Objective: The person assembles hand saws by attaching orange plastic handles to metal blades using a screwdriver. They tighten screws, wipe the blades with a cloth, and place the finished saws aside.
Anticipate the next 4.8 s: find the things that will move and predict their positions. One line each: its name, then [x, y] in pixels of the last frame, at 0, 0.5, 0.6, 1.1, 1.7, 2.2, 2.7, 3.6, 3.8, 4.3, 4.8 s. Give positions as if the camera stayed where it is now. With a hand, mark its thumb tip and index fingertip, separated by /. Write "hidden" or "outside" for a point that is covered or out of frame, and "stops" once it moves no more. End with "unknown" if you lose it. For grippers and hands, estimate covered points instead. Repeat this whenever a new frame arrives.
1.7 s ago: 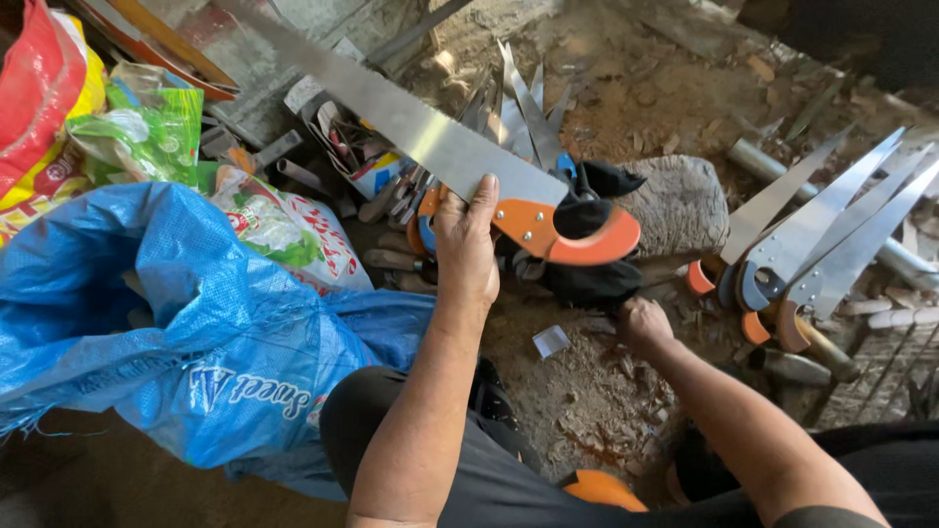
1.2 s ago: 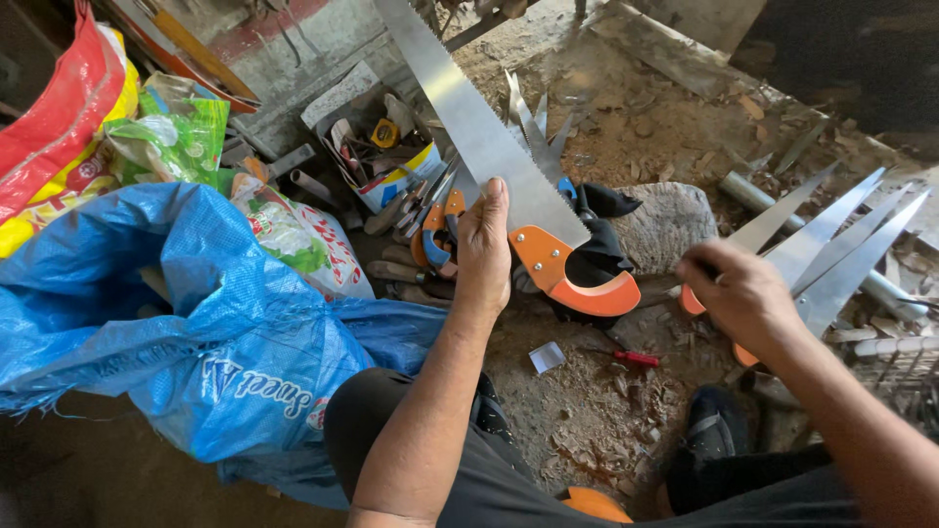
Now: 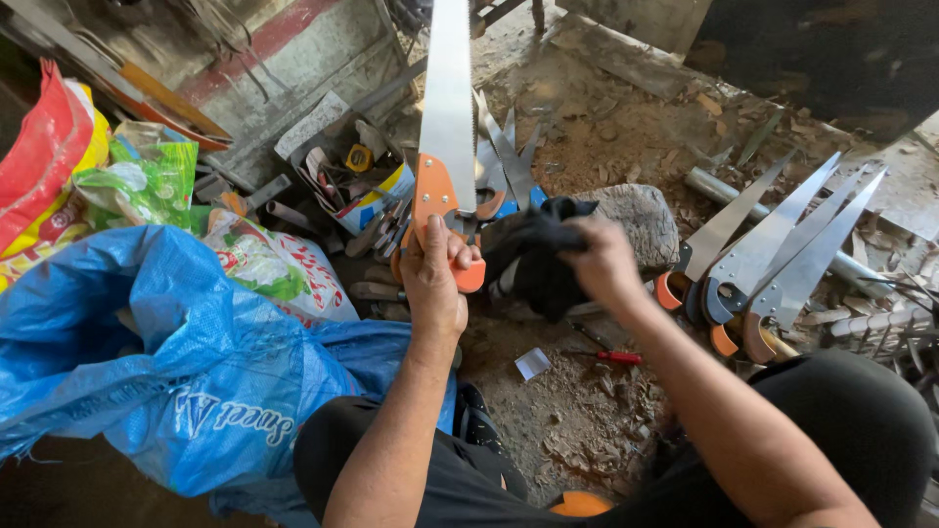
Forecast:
hand saw with all-orange handle: [448, 132] [574, 214] [638, 196] [645, 268] [618, 182] [683, 263] [533, 135] [639, 180] [609, 171] [605, 200] [556, 175]
black cloth with grey stripes: [536, 257] [634, 220] [590, 252] [708, 215] [640, 277] [780, 212] [778, 219] [639, 261] [604, 281] outside [605, 259]
left hand: [430, 222]/[444, 242] [515, 260]/[543, 266] [542, 272]/[560, 270] [593, 338]/[574, 356] [573, 307]/[572, 277] [570, 347]/[559, 335] [454, 233]/[467, 228] [542, 265]/[546, 263] [538, 258]/[552, 265] [524, 277]/[538, 288] [555, 289]/[578, 307]
right hand: [563, 253]/[561, 226] [641, 247]/[646, 211] [573, 298]/[574, 249] [681, 209]/[704, 173] [596, 315]/[612, 277] [788, 177]/[815, 158] [815, 198]/[787, 189] [673, 215]/[647, 222] [625, 250]/[609, 256] outside [587, 280]/[594, 235]

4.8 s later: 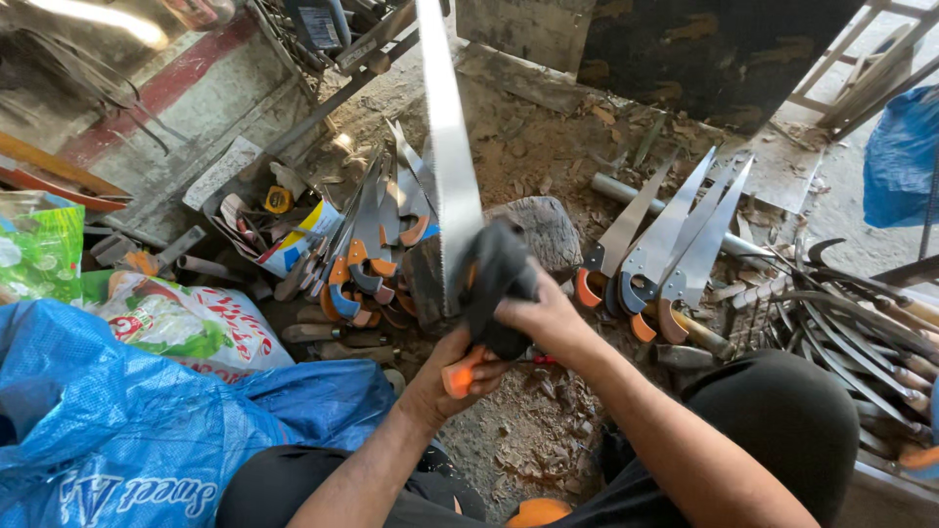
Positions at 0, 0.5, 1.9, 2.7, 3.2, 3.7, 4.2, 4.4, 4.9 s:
hand saw with all-orange handle: [458, 198] [558, 237] [481, 181] [446, 173] [423, 152] [466, 165] [425, 155] [416, 153] [430, 146]
black cloth with grey stripes: [499, 286] [562, 251] [500, 270] [481, 292] [500, 322] [546, 268] [518, 231] [521, 235] [507, 234]
left hand: [474, 313]/[499, 328] [522, 373]/[553, 395] [503, 303]/[522, 327] [437, 265]/[465, 266] [401, 254]/[422, 268] [410, 262]/[429, 282] [382, 261]/[400, 259] [387, 262]/[402, 250] [426, 263]/[434, 242]
right hand: [502, 301]/[505, 253] [559, 240]/[572, 209] [510, 318]/[498, 283] [463, 342]/[462, 297] [498, 312]/[503, 284] [579, 215]/[568, 226] [506, 260]/[520, 220] [486, 287]/[499, 233] [469, 312]/[467, 254]

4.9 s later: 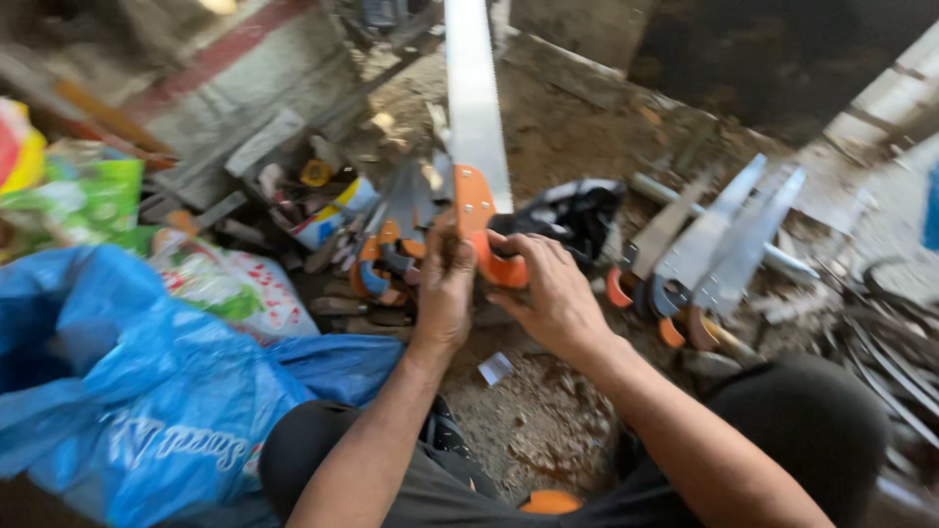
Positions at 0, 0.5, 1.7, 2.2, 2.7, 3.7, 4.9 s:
hand saw with all-orange handle: [477, 132] [604, 133] [647, 235] [643, 233] [621, 230] [639, 237] [657, 236]
black cloth with grey stripes: [565, 220] [565, 220] [565, 220] [565, 220] [565, 220] [565, 220] [532, 258]
left hand: [465, 243]/[472, 225] [526, 249]/[518, 214] [488, 249]/[481, 231] [491, 261]/[486, 246] [485, 267]/[478, 252] [493, 277]/[484, 258] [307, 232]/[318, 235]
right hand: [500, 295]/[503, 239] [564, 262]/[580, 231] [614, 293]/[624, 293] [600, 283]/[609, 283] [595, 297]/[598, 292] [595, 308]/[601, 301] [553, 258]/[555, 204]

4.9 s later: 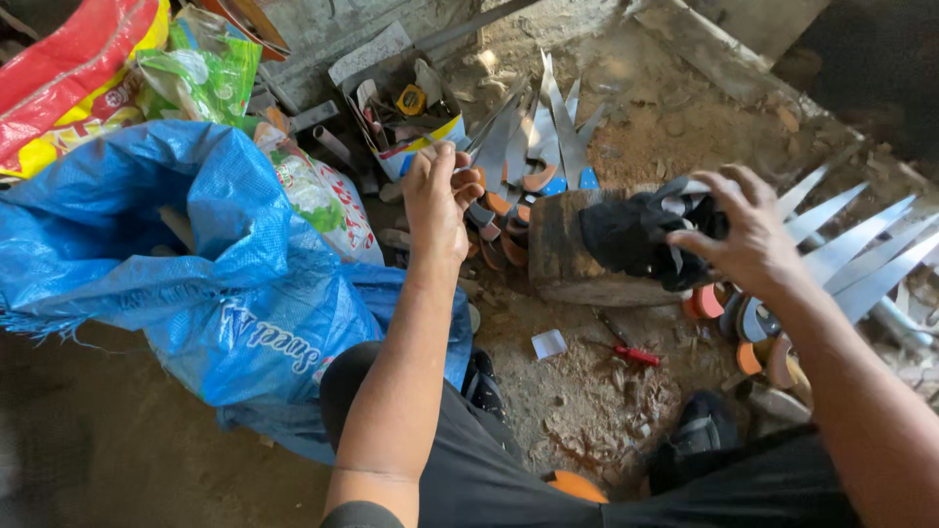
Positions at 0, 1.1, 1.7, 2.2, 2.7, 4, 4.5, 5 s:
black cloth with grey stripes: [653, 235] [622, 223] [634, 220] stops
hand saw with orange and grey handle: hidden hidden hidden [463, 147] [452, 153] [692, 77] [620, 127] [587, 128]
red-handled screwdriver: [628, 353] [628, 353] [628, 353] [628, 353] [628, 353] [628, 353] [628, 353] [620, 336]
left hand: [444, 146]/[452, 152] [577, 240]/[570, 219] [502, 220]/[504, 222] [464, 182]/[455, 178] [438, 182]/[426, 156] [596, 175]/[588, 147] [580, 193]/[577, 199] [567, 182]/[555, 184]
right hand: [679, 240]/[701, 183] [619, 263]/[602, 217] [609, 260]/[624, 197] [612, 246]/[618, 199] [611, 255]/[619, 208] [666, 252]/[692, 202] [747, 279]/[748, 275] [618, 338]/[629, 328]

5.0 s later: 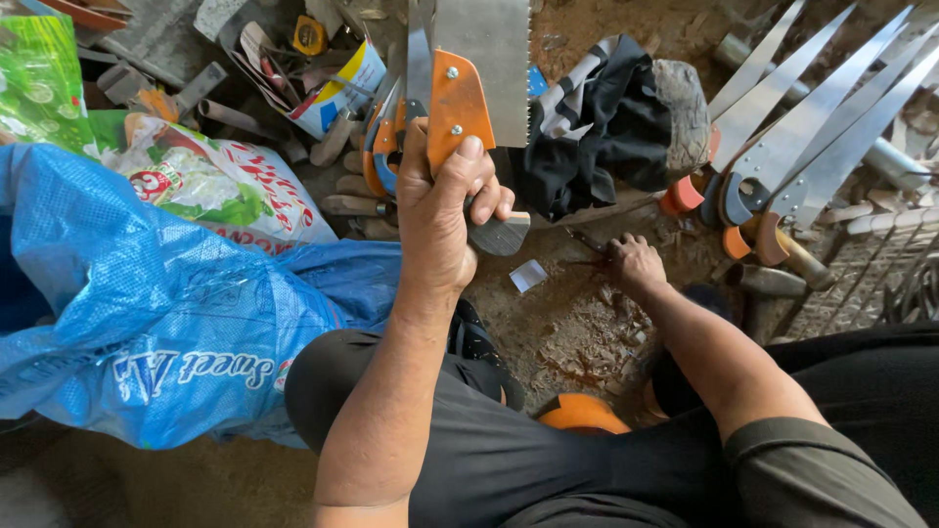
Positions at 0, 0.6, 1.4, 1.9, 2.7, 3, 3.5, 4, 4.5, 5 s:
hand saw with orange and grey handle: [480, 66] [487, 24] [560, 1] [596, 36] [590, 65] [607, 70] [625, 95] [625, 100] [629, 106] [626, 97]
red-handled screwdriver: [605, 263] [608, 267] [694, 252] [722, 261] [701, 257] [704, 263] [681, 276] [655, 277] [682, 272] [662, 270]
left hand: [474, 144]/[461, 149] [480, 154]/[461, 143] [527, 181]/[512, 181] [554, 194]/[529, 184] [553, 197]/[537, 178] [560, 200]/[547, 168] [559, 212]/[553, 180] [557, 215]/[552, 186] [567, 214]/[561, 186] [566, 212]/[558, 188]
right hand: [605, 262]/[614, 249] [603, 294]/[610, 254] [671, 239]/[683, 191] [691, 271]/[696, 227] [682, 272]/[683, 229] [672, 270]/[679, 236] [655, 284]/[662, 254] [650, 268]/[632, 263] [648, 284]/[656, 249] [648, 264]/[626, 258]

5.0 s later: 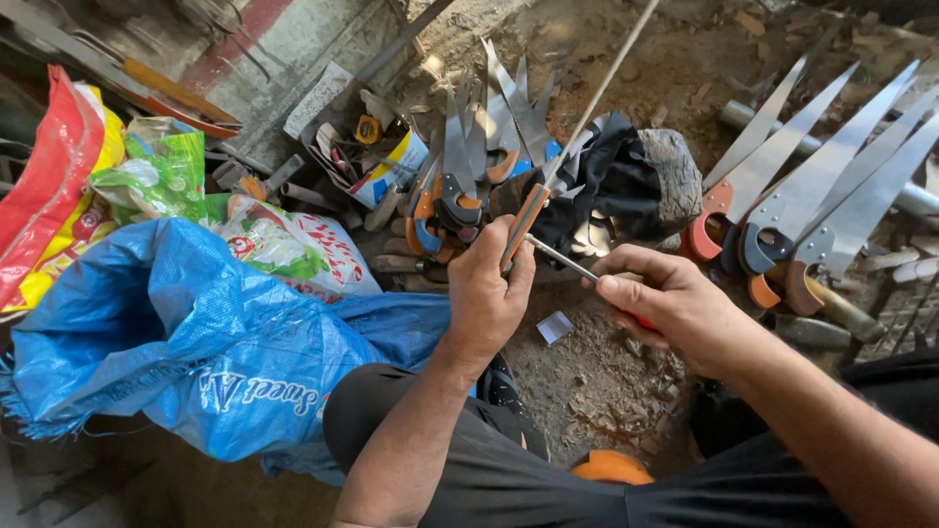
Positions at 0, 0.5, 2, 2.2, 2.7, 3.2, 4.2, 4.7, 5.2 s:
hand saw with orange and grey handle: [565, 153] [549, 161] [555, 175] [544, 168] [550, 164] [546, 167] stops
left hand: [531, 242]/[520, 222] [533, 234]/[516, 231] [534, 246]/[515, 246] [530, 241]/[511, 240] [529, 241]/[514, 244] [532, 238]/[515, 235] [529, 243]/[513, 242] stops
right hand: [603, 283]/[592, 282] [599, 306]/[589, 268] [594, 293]/[583, 295] [587, 303]/[582, 272] [591, 286]/[578, 283] [588, 300]/[588, 264] [586, 298]/[587, 269] [586, 296]/[589, 269] [577, 287]/[576, 269]

